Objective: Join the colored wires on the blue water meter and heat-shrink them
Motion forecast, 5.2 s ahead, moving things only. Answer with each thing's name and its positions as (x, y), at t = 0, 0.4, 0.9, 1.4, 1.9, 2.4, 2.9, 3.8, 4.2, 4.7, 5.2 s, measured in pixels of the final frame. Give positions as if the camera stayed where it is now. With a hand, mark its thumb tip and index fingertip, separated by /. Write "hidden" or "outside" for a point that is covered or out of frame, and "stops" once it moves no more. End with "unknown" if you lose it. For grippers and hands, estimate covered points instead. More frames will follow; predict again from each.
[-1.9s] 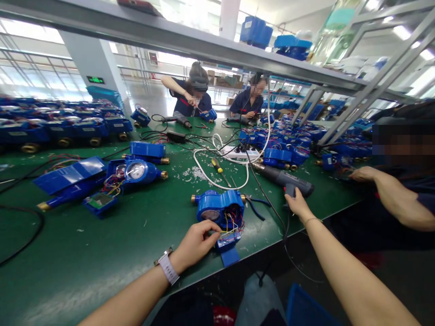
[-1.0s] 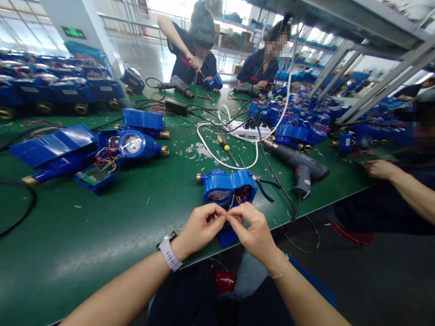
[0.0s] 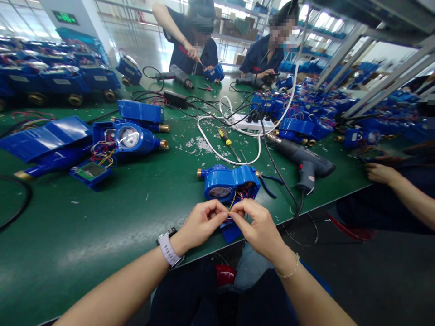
left hand: (232, 213)/(226, 219) (232, 215)/(227, 220) (219, 227)/(216, 232) (222, 249)/(199, 253) (224, 217)/(229, 216) (225, 218)/(226, 223) (225, 216)/(226, 221) (226, 217)/(226, 221) (226, 219)/(225, 222) stops
right hand: (232, 212)/(234, 219) (240, 210)/(239, 217) (234, 210)/(234, 217) (233, 217)/(225, 210) (237, 216)/(234, 224) (233, 216)/(233, 224) (239, 213)/(237, 216) (235, 213)/(235, 219) stops

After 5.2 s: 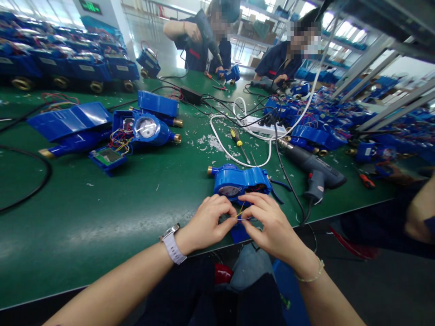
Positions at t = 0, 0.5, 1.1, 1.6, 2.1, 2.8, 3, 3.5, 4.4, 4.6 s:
right hand: (246, 218)/(243, 221) (245, 220)/(244, 224) (250, 220)/(251, 223) (246, 222)/(244, 221) (244, 221)/(244, 224) (260, 218)/(256, 221) (249, 220)/(241, 220) (245, 218)/(242, 222) (249, 219)/(245, 223) (249, 219)/(246, 222)

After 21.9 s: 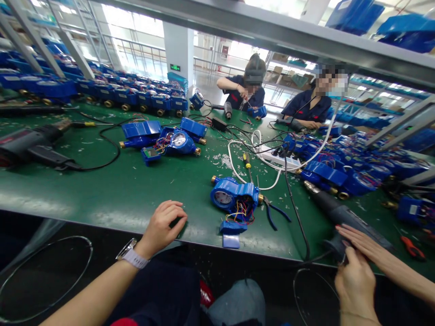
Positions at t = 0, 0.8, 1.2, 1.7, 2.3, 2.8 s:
dark gray heat gun: (347, 220) outside stops
left hand: (184, 218)/(185, 220) (200, 226)/(201, 228) (224, 206)/(226, 206) (225, 217)/(228, 218) (225, 214)/(227, 215) (227, 219)/(227, 223)
right hand: (345, 244)/(347, 244) (256, 262)/(257, 252) (244, 236)/(242, 230) (235, 216)/(231, 210) (235, 219)/(232, 221) (236, 218)/(236, 222)

